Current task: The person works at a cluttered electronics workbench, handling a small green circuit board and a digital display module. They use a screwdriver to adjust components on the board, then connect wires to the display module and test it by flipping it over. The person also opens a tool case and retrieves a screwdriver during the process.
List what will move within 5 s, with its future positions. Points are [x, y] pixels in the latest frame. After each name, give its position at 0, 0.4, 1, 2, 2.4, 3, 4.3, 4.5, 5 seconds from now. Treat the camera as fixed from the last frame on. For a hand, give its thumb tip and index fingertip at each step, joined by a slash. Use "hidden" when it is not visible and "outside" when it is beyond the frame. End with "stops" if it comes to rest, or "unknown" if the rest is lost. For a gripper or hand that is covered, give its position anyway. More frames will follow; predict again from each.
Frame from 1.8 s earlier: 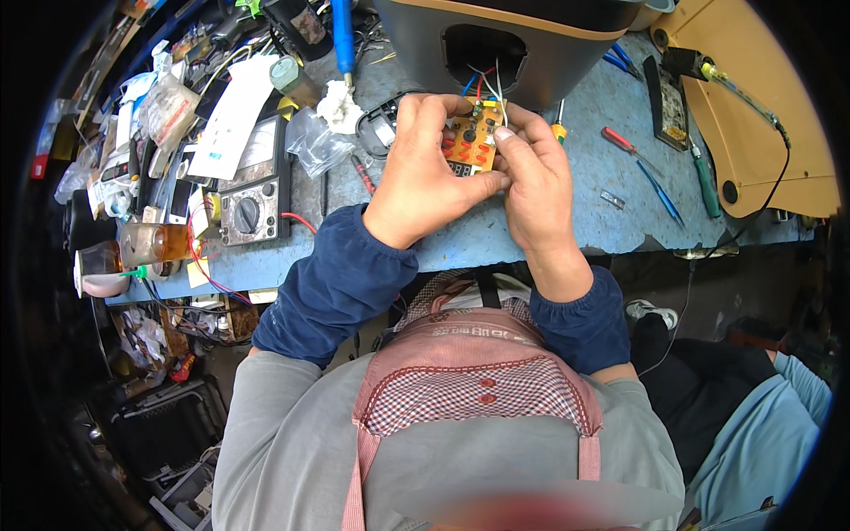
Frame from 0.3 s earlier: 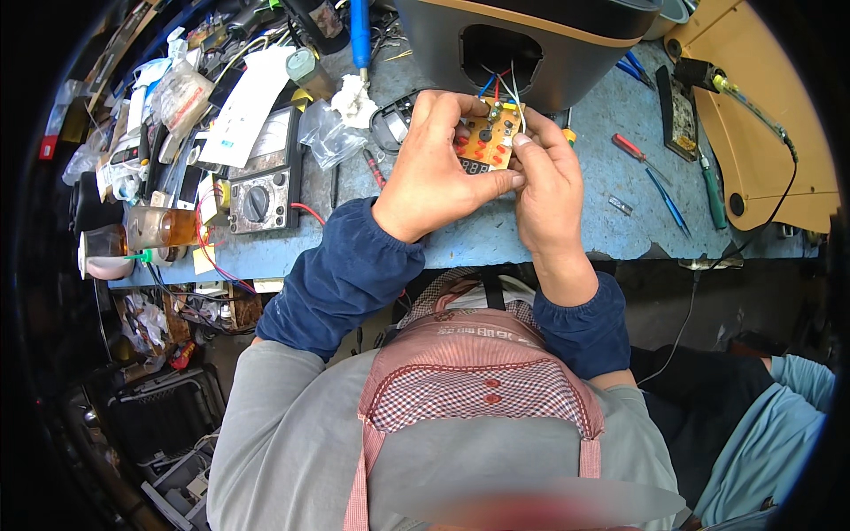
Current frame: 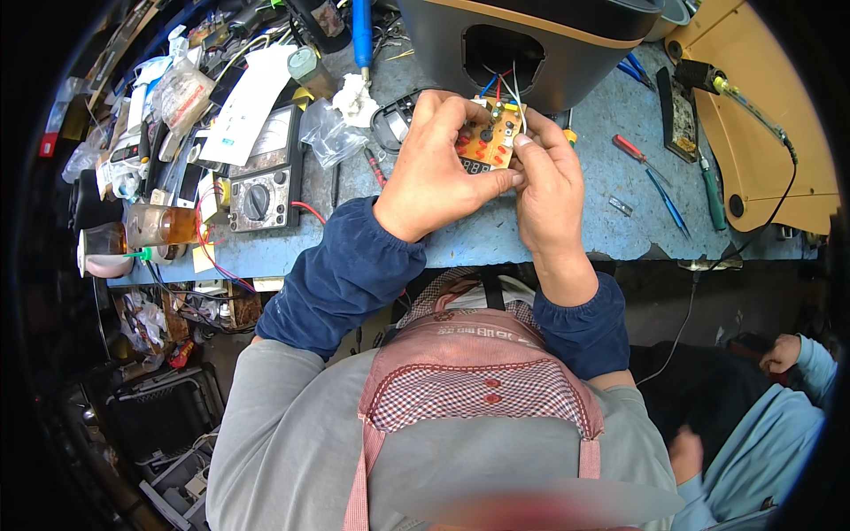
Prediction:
left hand: [512, 182]/[483, 118] [509, 177]/[479, 95] [508, 178]/[489, 111] [506, 172]/[489, 108] [500, 168]/[489, 110] [502, 164]/[488, 107] [461, 128]/[480, 118] [456, 127]/[476, 118] [472, 132]/[486, 123]
right hand: [524, 136]/[511, 110] [522, 137]/[510, 111] [519, 138]/[509, 110] [518, 139]/[508, 110] [518, 139]/[508, 110] [518, 139]/[508, 110] [499, 149]/[516, 103] stops

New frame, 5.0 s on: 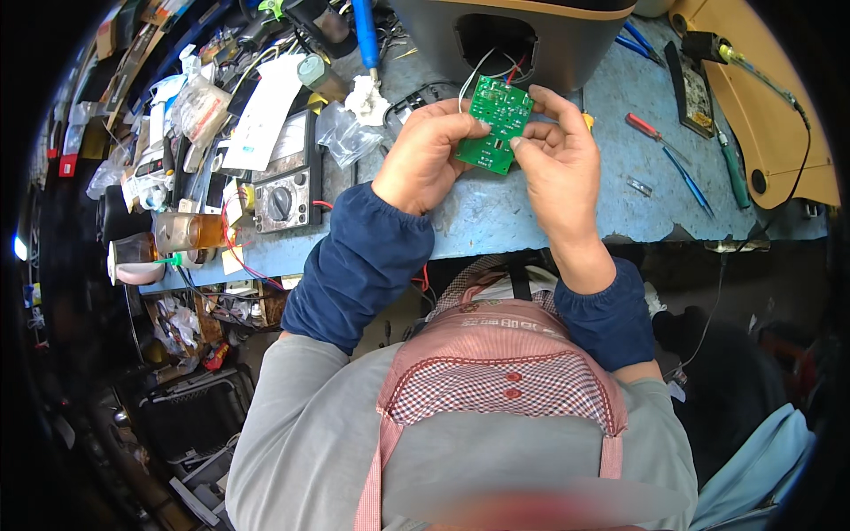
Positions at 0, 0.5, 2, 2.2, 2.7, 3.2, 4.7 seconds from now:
small green and orange circuit board with digital display: [494, 125] [497, 125] [500, 126] [500, 126] [499, 126] [497, 125] [522, 122]
left hand: [482, 122]/[495, 112] [491, 122]/[500, 113] [493, 122]/[503, 113] [492, 123]/[502, 113] [493, 123]/[502, 113] [487, 118]/[496, 105] [528, 150]/[507, 98]
right hand: [514, 141]/[527, 92] [521, 141]/[531, 91] [520, 140]/[532, 91] [521, 140]/[532, 90] [518, 141]/[529, 92] [517, 141]/[529, 95] [514, 140]/[507, 101]

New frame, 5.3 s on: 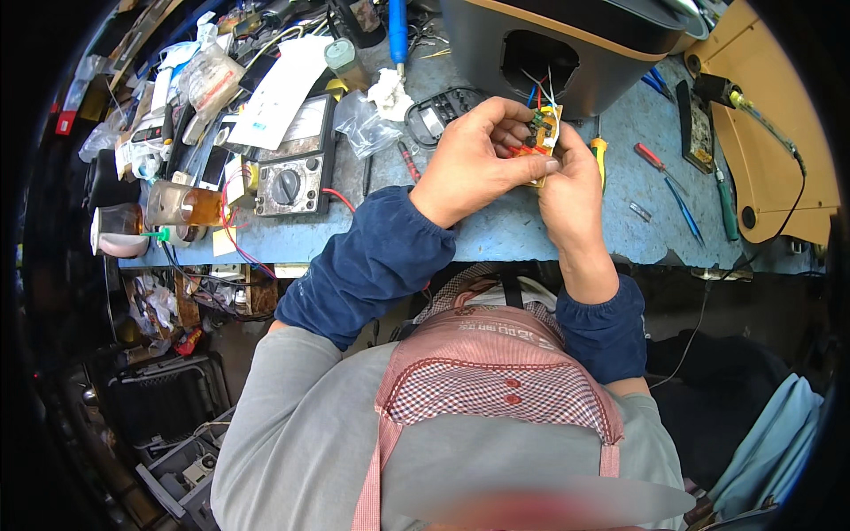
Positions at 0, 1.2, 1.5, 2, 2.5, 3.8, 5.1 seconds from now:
small green and orange circuit board with digital display: [542, 141] [544, 139] [545, 138] [515, 135] stops
left hand: [552, 170]/[534, 120] [553, 168]/[536, 114] [551, 162]/[537, 120] [502, 123]/[517, 116] [506, 128]/[517, 114] [506, 128]/[518, 113] [495, 109]/[496, 106]
right hand: [529, 154]/[526, 117] [531, 155]/[528, 114] [530, 154]/[534, 112] [530, 153]/[555, 110] stops

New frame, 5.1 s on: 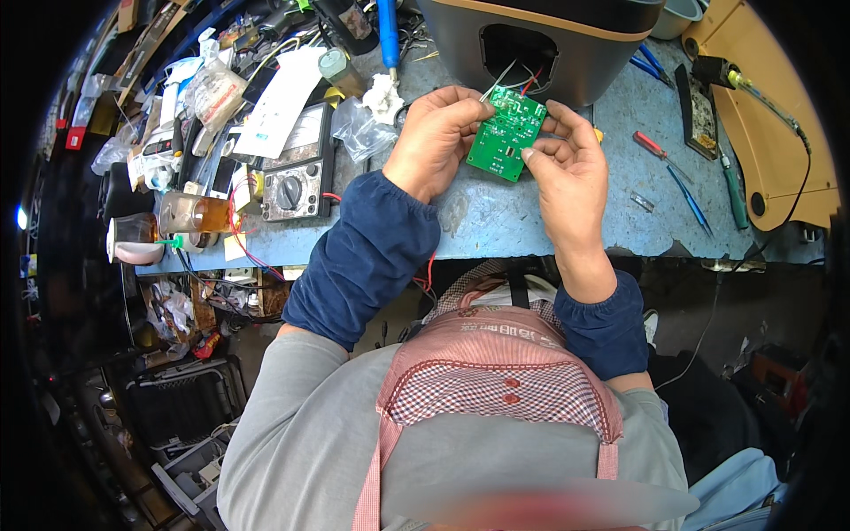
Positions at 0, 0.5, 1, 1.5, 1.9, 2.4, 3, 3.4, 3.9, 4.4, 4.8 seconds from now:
left hand: [486, 106]/[487, 103] [496, 110]/[502, 96] [515, 132]/[512, 96] [485, 113]/[496, 101] [490, 113]/[500, 103] [488, 115]/[499, 103] [506, 119]/[500, 95] [505, 121]/[500, 94] stops

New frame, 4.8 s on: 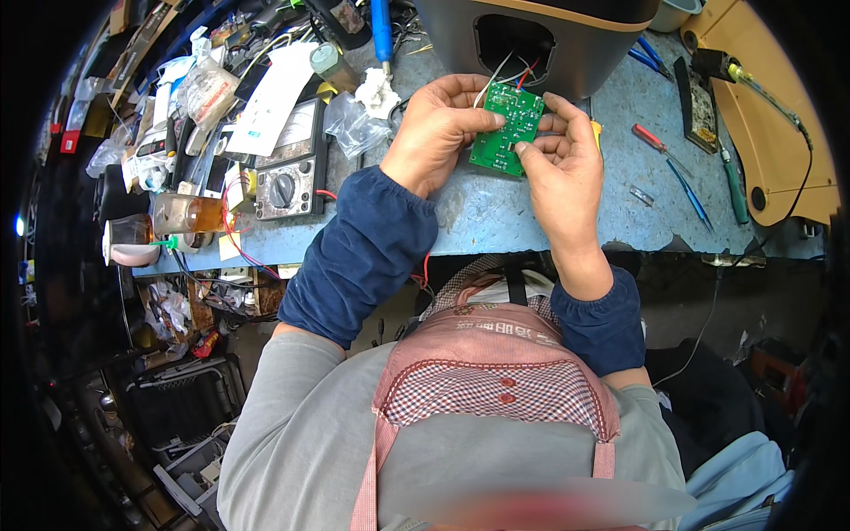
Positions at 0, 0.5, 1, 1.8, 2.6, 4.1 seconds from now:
small green and orange circuit board with digital display: [506, 130] [506, 129] [505, 129] [506, 128] [505, 127] [524, 130]

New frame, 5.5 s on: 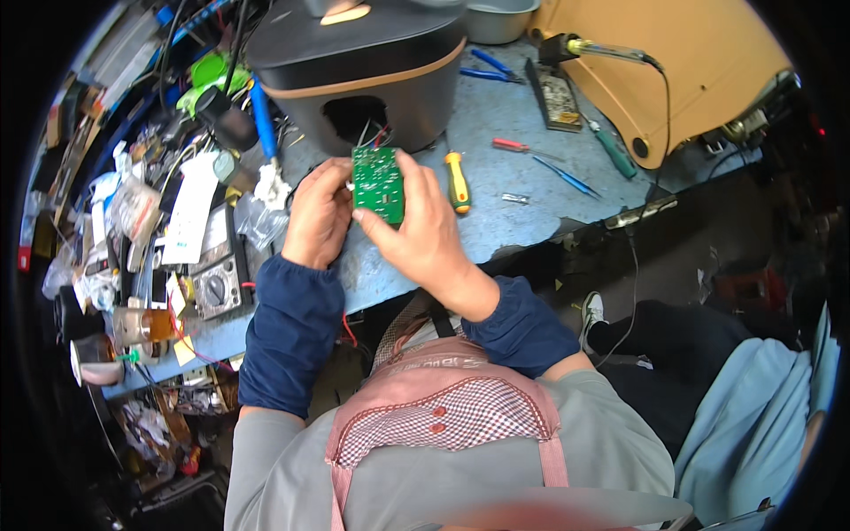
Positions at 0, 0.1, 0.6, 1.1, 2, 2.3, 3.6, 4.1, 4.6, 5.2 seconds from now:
small green and orange circuit board with digital display: [377, 185] [373, 185] [365, 186] [368, 185] [383, 184] [396, 181] [392, 182] [404, 181] [398, 183] [397, 183]
corded soldering iron with yellow collar: [596, 49] [596, 49] [648, 98] [625, 132] [618, 47] [594, 56] stops
left hand: [347, 163]/[360, 159] [344, 165]/[357, 160] [339, 162]/[354, 154] [341, 162]/[351, 153] [354, 167]/[359, 157] [363, 165]/[369, 156] [362, 166]/[368, 158] [372, 169]/[368, 149] [389, 178]/[375, 149] [387, 179]/[373, 146]
right hand: [368, 213]/[408, 149] [430, 177]/[477, 128] [657, 87]/[658, 88] [629, 119]/[634, 123] [620, 32]/[619, 44] [595, 76]/[592, 75] [398, 215]/[407, 167] [411, 196]/[398, 173] [420, 192]/[388, 176] [418, 192]/[392, 167]

